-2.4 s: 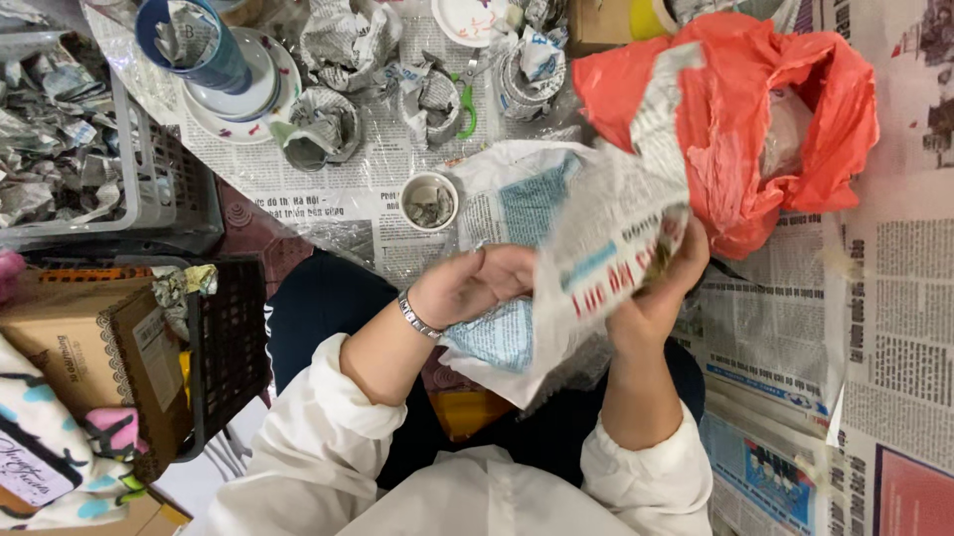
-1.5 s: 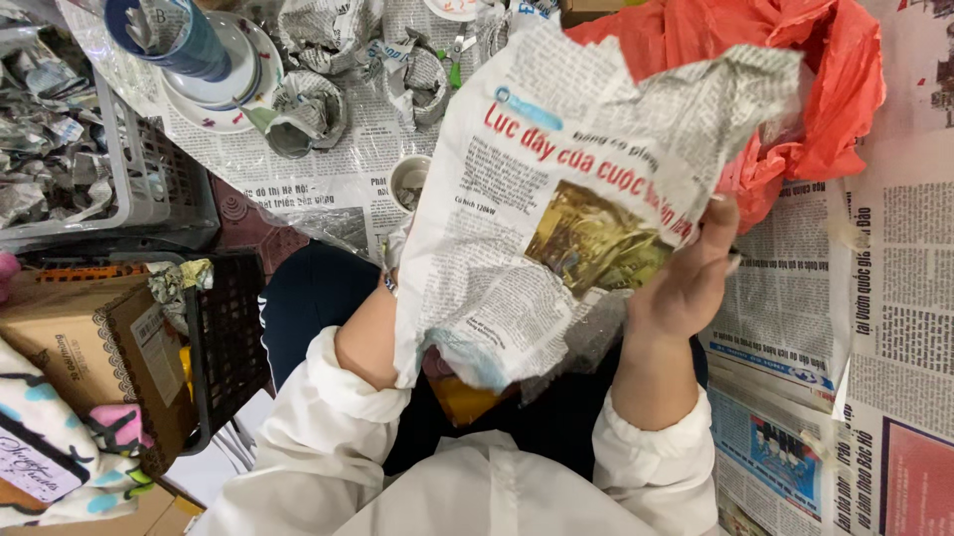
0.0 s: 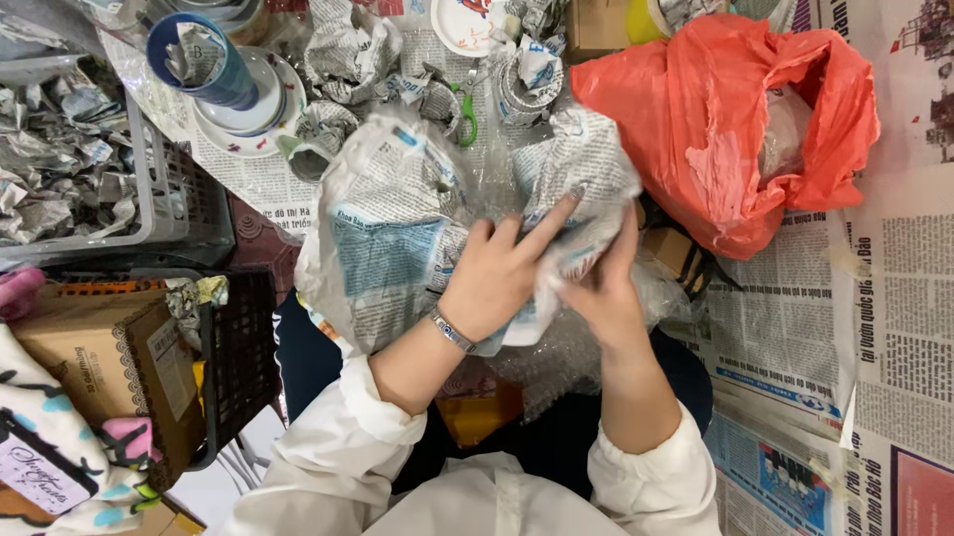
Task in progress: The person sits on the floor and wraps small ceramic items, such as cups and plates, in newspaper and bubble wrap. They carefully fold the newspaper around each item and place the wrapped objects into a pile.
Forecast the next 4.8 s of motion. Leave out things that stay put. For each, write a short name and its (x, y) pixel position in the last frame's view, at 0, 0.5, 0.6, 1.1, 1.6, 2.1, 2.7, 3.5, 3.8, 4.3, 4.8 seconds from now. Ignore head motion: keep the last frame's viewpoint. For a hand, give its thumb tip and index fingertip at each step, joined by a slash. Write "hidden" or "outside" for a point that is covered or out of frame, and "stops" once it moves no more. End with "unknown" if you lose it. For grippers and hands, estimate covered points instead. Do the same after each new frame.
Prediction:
large newspaper sheet with blue panel and red headline: (514, 216) (549, 247) (577, 245) (616, 248) (643, 266) (695, 282) (799, 457) (517, 398) stops
smaller torn newspaper piece with blue patch: hidden hidden hidden hidden hidden hidden (413, 257) (500, 266) (498, 239) (486, 242) (490, 233)
small white cup stuffed with paper: hidden hidden hidden hidden hidden hidden hidden (436, 213) (450, 214) (423, 198) (443, 215)
left hand: (525, 263)/(553, 231) (527, 252)/(528, 185) (516, 256)/(515, 181) (482, 220)/(486, 209) (432, 179)/(425, 171) (317, 162)/(320, 151) (275, 172)/(294, 144) (449, 229)/(428, 176) (460, 248)/(438, 176) (451, 220)/(401, 157) (459, 242)/(438, 175)
right hand: (566, 277)/(622, 192) (620, 250)/(624, 217) (633, 250)/(637, 219) (681, 224)/(686, 197) (720, 199)/(721, 165) (731, 252)/(725, 222) (613, 327)/(592, 309) (521, 343)/(516, 326) (492, 312)/(484, 298) (467, 294)/(462, 282) (491, 335)/(486, 330)

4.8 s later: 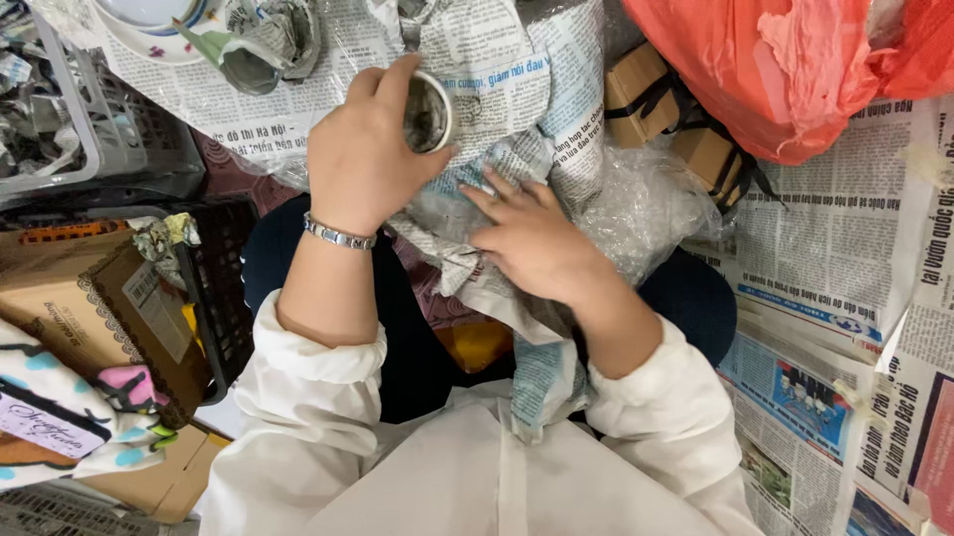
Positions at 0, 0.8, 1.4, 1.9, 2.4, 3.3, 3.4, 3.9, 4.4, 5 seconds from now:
large newspaper sheet with blue panel and red headline: (540, 365) (648, 183) (657, 112) (609, 74) (752, 33) (738, 36) (575, 126) (524, 115) (687, 16) (673, 33)
smaller torn newspaper piece with blue patch: (484, 134) (469, 148) hidden hidden (459, 186) stops
small white cup stuffed with paper: (425, 113) (399, 118) stops
left hand: (448, 148)/(413, 56) (467, 131)/(444, 58) (491, 118)/(488, 100) (409, 31)/(410, 26) unknown
right hand: (492, 257)/(485, 251) (706, 101)/(715, 46) (795, 144)/(772, 33) (713, 114)/(719, 86) (879, 123)/(898, 91) (789, 133)/(804, 89) (671, 188)/(666, 152) (631, 156)/(626, 155) (661, 108)/(664, 85) (658, 115)/(666, 87)

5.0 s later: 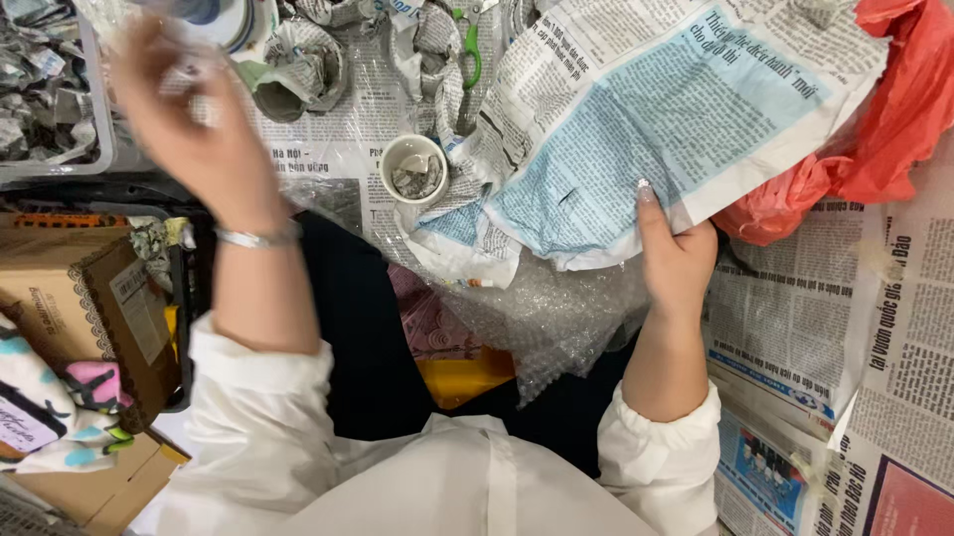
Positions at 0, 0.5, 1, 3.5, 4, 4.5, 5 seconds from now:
large newspaper sheet with blue panel and red headline: (663, 127) (668, 111) (669, 107) (659, 94) (661, 92) (660, 93) (666, 109)
white saucer with colourful motifs: (246, 45) (249, 24) (130, 32) outside outside outside (202, 11)
tall blue cup on stacked saucers: (201, 18) (190, 5) outside hidden hidden hidden outside
left hand: (234, 67)/(181, 29) (255, 56)/outside (242, 26)/outside unknown
right hand: (645, 193)/(655, 170) (641, 188)/(650, 165) (639, 186)/(651, 165) (630, 184)/(648, 160) (629, 182)/(646, 161) (629, 180)/(647, 157) (634, 192)/(648, 171)

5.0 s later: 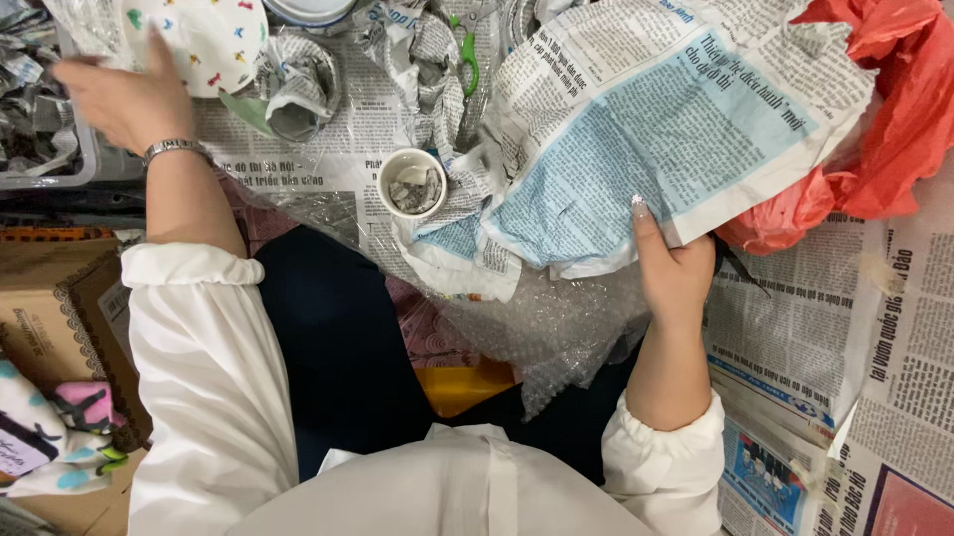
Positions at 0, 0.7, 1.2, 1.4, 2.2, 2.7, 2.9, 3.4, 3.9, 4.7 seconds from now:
large newspaper sheet with blue panel and red headline: (671, 131) (699, 365) (643, 440) (642, 447) (627, 465) (623, 468) (613, 445) (615, 461) (620, 464) (634, 447)
white saucer with colourful motifs: (197, 33) (179, 144) outside (669, 526) (639, 535) outside (620, 528) (631, 534) (629, 533) hidden
left hand: (149, 35)/(99, 56) (97, 171)/(128, 182) (625, 477)/(602, 472) (612, 462)/(586, 457) (601, 483)/(600, 454) outside/(637, 487) (577, 529)/(637, 487) (575, 530)/(632, 492) outside/(618, 521) (611, 527)/(612, 514)
right hand: (640, 212)/(653, 191) (663, 413)/(670, 392) (637, 512)/(637, 484) (680, 535)/(682, 492) (610, 520)/(629, 485) (658, 534)/(672, 519) (647, 513)/(652, 504) (646, 533)/(645, 514) (634, 529)/(640, 509) (629, 516)/(651, 508)

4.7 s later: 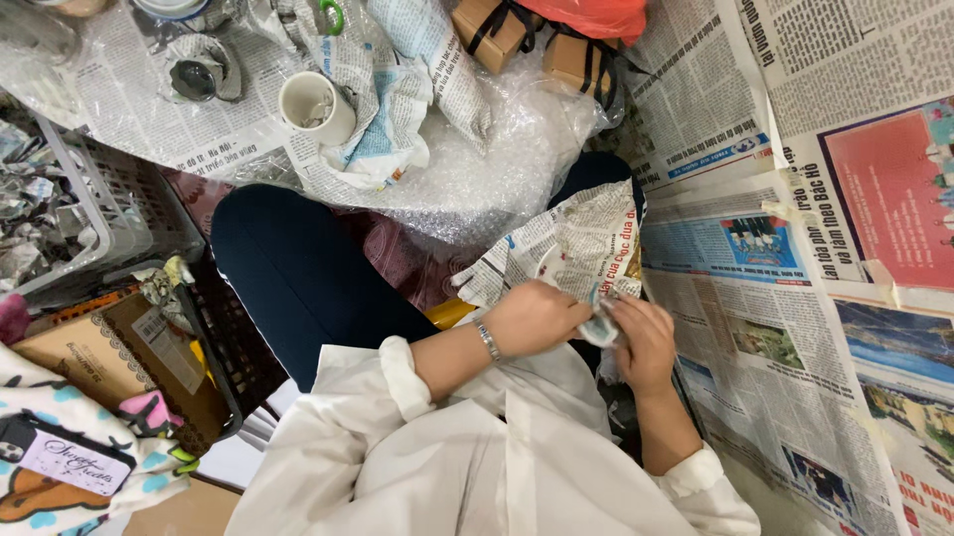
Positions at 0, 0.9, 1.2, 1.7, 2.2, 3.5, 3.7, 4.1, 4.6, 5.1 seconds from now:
white saucer with colourful motifs: hidden (559, 279) (559, 273) (557, 272) (559, 262) (560, 254) (557, 252) (561, 252) stops
left hand: (575, 331)/(572, 319) (532, 333)/(533, 279) (508, 320)/(510, 305) (531, 322)/(528, 303) (504, 273)/(494, 260) (483, 256)/(483, 264) (473, 257)/(469, 276) (449, 233)/(459, 237) (440, 232)/(440, 240) (435, 230)/(432, 252)
right hand: (606, 332)/(615, 308) (583, 335)/(582, 314) (581, 334)/(579, 314) (581, 330)/(574, 315) (576, 329)/(569, 310) (570, 318)/(563, 302) (571, 319)/(562, 302) (572, 320)/(563, 303) stops

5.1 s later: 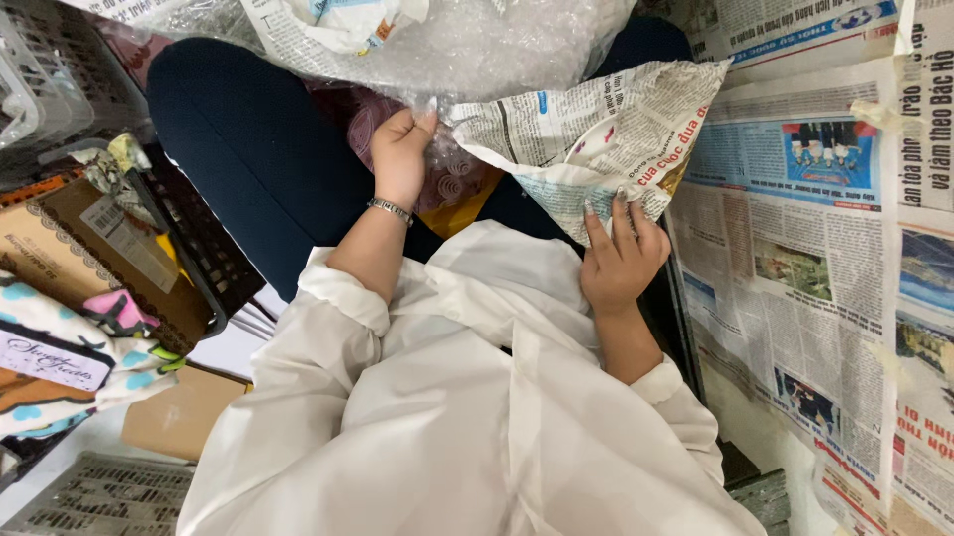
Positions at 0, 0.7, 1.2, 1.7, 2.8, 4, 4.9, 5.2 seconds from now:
left hand: (433, 112)/(430, 140) (452, 115)/(460, 121) (435, 98)/(442, 125) (435, 98)/(444, 118) (427, 79)/(416, 112) (525, 171)/(523, 155) (536, 169)/(525, 162) (463, 117)/(464, 113)

